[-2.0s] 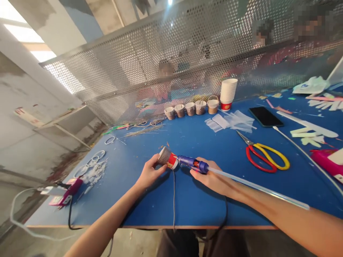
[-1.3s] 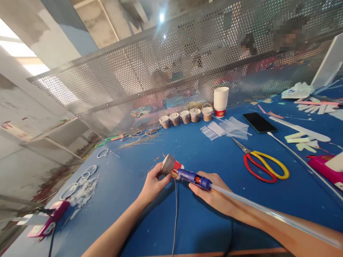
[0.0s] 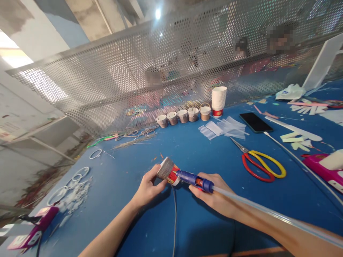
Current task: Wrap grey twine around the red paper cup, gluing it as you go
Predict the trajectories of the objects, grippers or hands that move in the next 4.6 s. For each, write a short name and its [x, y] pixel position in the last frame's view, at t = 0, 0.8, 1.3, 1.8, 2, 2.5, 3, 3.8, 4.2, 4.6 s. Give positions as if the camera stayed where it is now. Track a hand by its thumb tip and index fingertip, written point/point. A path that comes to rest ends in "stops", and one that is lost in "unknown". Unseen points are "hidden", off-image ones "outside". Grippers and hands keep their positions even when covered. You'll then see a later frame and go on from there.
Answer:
red paper cup partly wrapped in twine: [169, 172] [168, 174] [169, 173] [166, 174] [166, 172] [165, 168] [161, 171] [167, 184] stops
blue hot glue gun: [196, 181] [195, 181] [189, 192] [198, 168] [200, 160] [202, 163] stops
grey twine: [176, 213] [176, 213] [175, 213] [176, 214] [175, 214] [171, 213] [179, 221] [201, 231] [201, 231] [201, 228]
left hand: [168, 179]/[168, 178] [165, 182]/[167, 181] [166, 181]/[169, 178] [159, 180]/[165, 173] [159, 176]/[165, 170] [162, 175]/[164, 170] [158, 181]/[158, 183] [167, 186]/[165, 191] [167, 188]/[164, 192] [166, 189]/[165, 192]
right hand: [191, 186]/[201, 193] [191, 185]/[203, 193] [188, 197]/[195, 201] [193, 173]/[200, 185] [196, 162]/[197, 166] [212, 176]/[223, 182] [166, 188]/[170, 187] [175, 183]/[175, 186] stops

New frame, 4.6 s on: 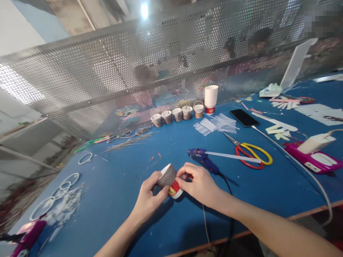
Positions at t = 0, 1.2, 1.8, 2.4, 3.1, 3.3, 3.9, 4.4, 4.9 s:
red paper cup partly wrapped in twine: [170, 181] [170, 189] [173, 180] [167, 171] stops
blue hot glue gun: [201, 157] [201, 157] [201, 157] [201, 157] [197, 156] [195, 167] [191, 180] [193, 176] [192, 180]
grey twine: [205, 218] [206, 216] [205, 218] [202, 214] [194, 206] [194, 205] [197, 209] stops
left hand: [168, 186]/[167, 189] [158, 182]/[164, 194] [169, 184]/[171, 179] [164, 178]/[164, 172] [166, 176]/[164, 171] [164, 176]/[164, 172] [165, 177]/[165, 174] stops
right hand: [178, 178]/[177, 181] [173, 188]/[171, 179] [174, 179]/[174, 169] [196, 197]/[193, 186] [196, 159]/[195, 160] [193, 173]/[198, 177] [188, 185]/[197, 189] [189, 182]/[199, 187] [189, 185]/[198, 189]

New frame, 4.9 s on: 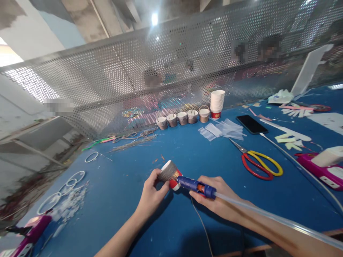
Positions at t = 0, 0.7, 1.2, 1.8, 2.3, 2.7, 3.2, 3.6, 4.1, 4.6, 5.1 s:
red paper cup partly wrapped in twine: [171, 174] [172, 175] [172, 174] [169, 176] [165, 169] [169, 171] [173, 176] [177, 182] [179, 188] [179, 188] [177, 185]
blue hot glue gun: [197, 187] [199, 183] [194, 190] [200, 173] [204, 151] [205, 156] stops
grey twine: [200, 218] [201, 218] [202, 221] [190, 201] [187, 202] [193, 217] [199, 213] [209, 220] [207, 222] [206, 223] [205, 220]
left hand: [169, 180]/[167, 179] [168, 181]/[167, 180] [170, 181]/[168, 180] [165, 179]/[164, 176] [162, 172]/[162, 169] [162, 176]/[167, 171] [163, 179]/[170, 166] [168, 183]/[176, 171] [170, 187]/[179, 173] [171, 187]/[180, 174] [170, 185]/[176, 174]
right hand: [192, 191]/[202, 196] [194, 186]/[204, 192] [190, 195]/[198, 198] [196, 176]/[205, 187] [199, 154]/[203, 156] [215, 182]/[218, 185] [180, 178]/[180, 168] [185, 178]/[181, 180] [183, 179]/[181, 183] [183, 178]/[182, 183] [185, 176]/[184, 182]

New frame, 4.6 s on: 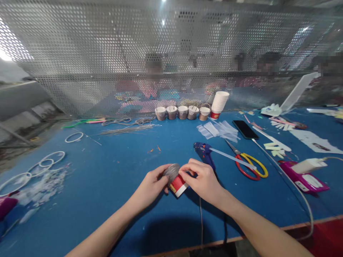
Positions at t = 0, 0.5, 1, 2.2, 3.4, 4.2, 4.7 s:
red paper cup partly wrapped in twine: [176, 180] [175, 176] [174, 174] [170, 170] [176, 174] stops
grey twine: [201, 214] [201, 211] [201, 210] [199, 201] [201, 211] stops
left hand: [169, 178]/[177, 167] [168, 176]/[174, 166] [170, 179]/[173, 168] [167, 178]/[168, 175] [169, 175]/[170, 177] [173, 179]/[168, 177] [170, 177]/[167, 178]

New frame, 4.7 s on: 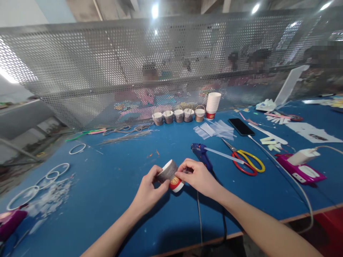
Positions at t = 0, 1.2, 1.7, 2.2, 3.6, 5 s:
red paper cup partly wrapped in twine: [171, 176] [170, 182] [165, 174] [164, 169] [168, 177] [180, 170]
grey twine: [199, 211] hidden hidden [191, 198] stops
left hand: [168, 179]/[165, 180] [167, 183]/[161, 181] [163, 175]/[156, 172] [158, 168]/[154, 167] [157, 174]/[161, 172] [179, 177]/[178, 177]
right hand: [176, 174]/[179, 176] [183, 166]/[182, 165] unknown

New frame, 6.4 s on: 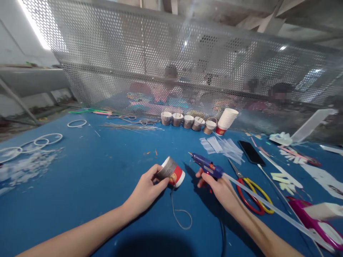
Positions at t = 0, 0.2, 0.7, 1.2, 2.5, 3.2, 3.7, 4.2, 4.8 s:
blue hot glue gun: [207, 167] [204, 187] [197, 193] [194, 198] [198, 194] [200, 195] [205, 188] [206, 185] [206, 185]
left hand: [170, 179]/[167, 179] [170, 179]/[168, 178] [169, 178]/[171, 176] [167, 178]/[171, 174] [165, 179]/[167, 176] stops
right hand: [201, 172]/[197, 177] [196, 190]/[201, 198] [191, 196]/[198, 206] [190, 201]/[193, 207] [192, 199]/[200, 209] [193, 198]/[203, 210] [196, 193]/[208, 205] [198, 191]/[210, 208] [198, 190]/[210, 210]

